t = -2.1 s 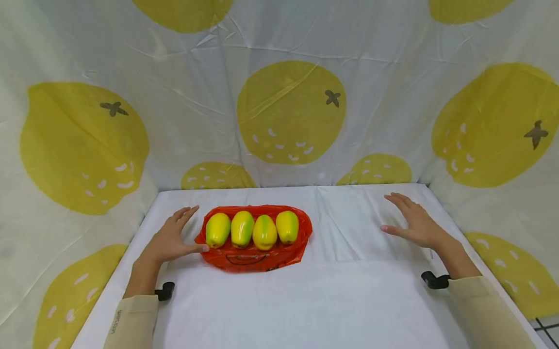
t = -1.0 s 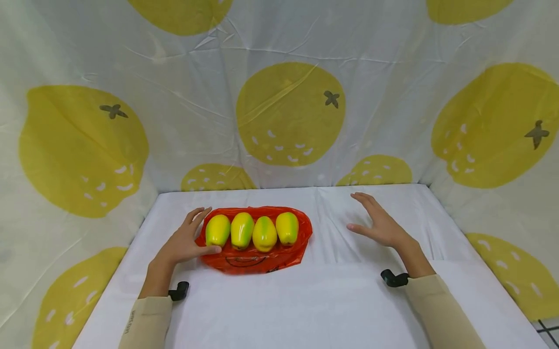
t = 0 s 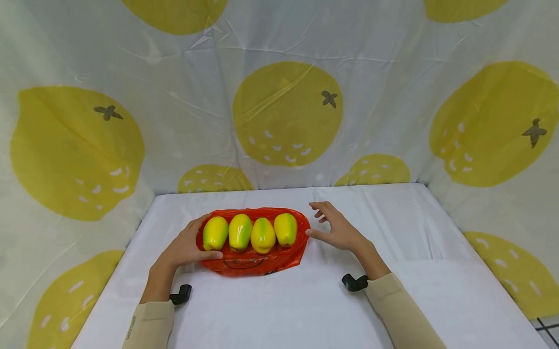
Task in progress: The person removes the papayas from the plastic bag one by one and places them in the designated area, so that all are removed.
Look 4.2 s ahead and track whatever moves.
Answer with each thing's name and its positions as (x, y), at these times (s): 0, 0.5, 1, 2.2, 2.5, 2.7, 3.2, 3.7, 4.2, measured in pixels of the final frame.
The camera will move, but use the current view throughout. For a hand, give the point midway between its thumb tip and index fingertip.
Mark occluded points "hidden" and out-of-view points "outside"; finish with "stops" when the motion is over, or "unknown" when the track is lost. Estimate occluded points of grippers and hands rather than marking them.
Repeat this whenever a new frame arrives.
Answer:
yellow-green papaya: (286, 230) (286, 230) (286, 230) (286, 225) (289, 222) (295, 220) (310, 219) (319, 223) (320, 230)
right hand: (302, 219) (288, 222) (280, 226) (281, 224) (286, 222) (292, 220) (307, 220) (317, 224) (317, 232)

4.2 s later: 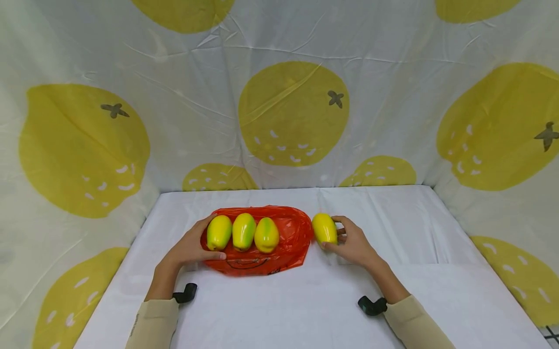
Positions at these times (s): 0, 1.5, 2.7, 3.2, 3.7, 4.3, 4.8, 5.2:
right hand: (322, 232) (321, 223) (293, 219) (278, 222) (269, 226) (261, 231) stops

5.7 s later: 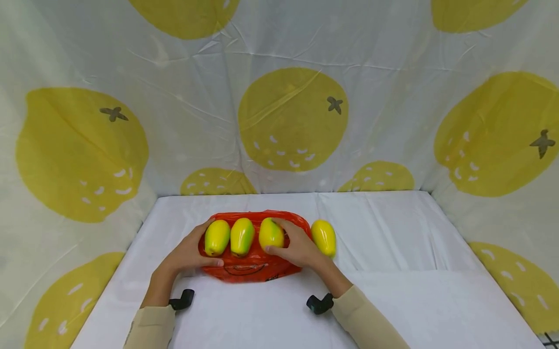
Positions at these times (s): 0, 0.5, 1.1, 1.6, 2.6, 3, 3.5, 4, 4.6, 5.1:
yellow-green papaya: (271, 236) (277, 231) (289, 227) (301, 225) (334, 220) (348, 224) (353, 232) (351, 239) stops
right hand: (262, 235) (269, 231) (282, 226) (295, 225) (330, 220) (343, 223) (348, 231) (347, 237) stops

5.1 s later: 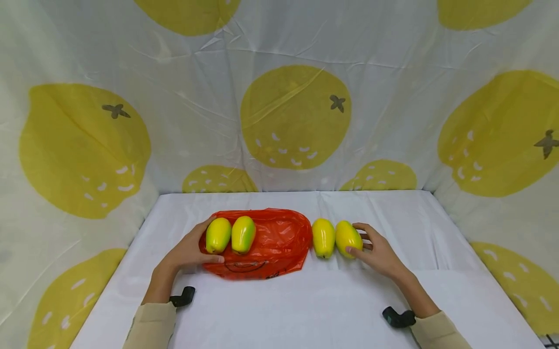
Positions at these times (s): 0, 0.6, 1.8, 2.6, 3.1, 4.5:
right hand: (344, 237) (347, 235) (341, 239) (339, 227) (330, 222) (279, 220)

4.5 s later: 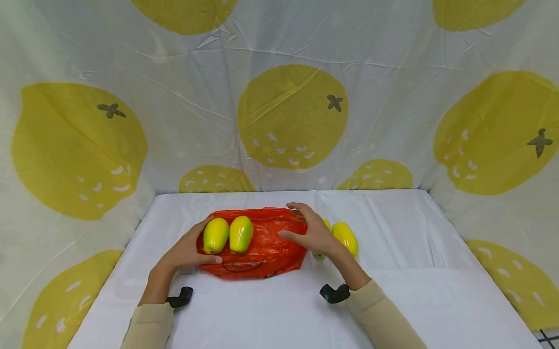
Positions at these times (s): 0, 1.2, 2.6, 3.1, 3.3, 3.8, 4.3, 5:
yellow-green papaya: (240, 235) (240, 235) (241, 235) (246, 230) (251, 228) (265, 225) (284, 220) (319, 215)
right hand: (277, 220) (245, 230) (233, 233) (239, 229) (244, 228) (258, 224) (278, 219) (315, 215)

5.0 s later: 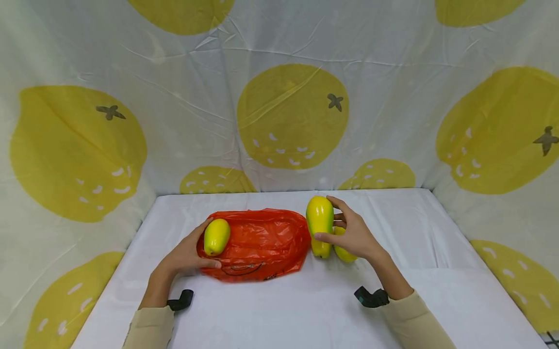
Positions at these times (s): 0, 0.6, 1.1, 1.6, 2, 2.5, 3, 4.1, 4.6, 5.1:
yellow-green papaya: (320, 216) (346, 215) (363, 216) (370, 224) (370, 232) (368, 237) stops
right hand: (315, 217) (343, 214) (361, 215) (367, 222) (366, 229) (364, 234) (364, 235) (369, 221) (363, 213) unknown

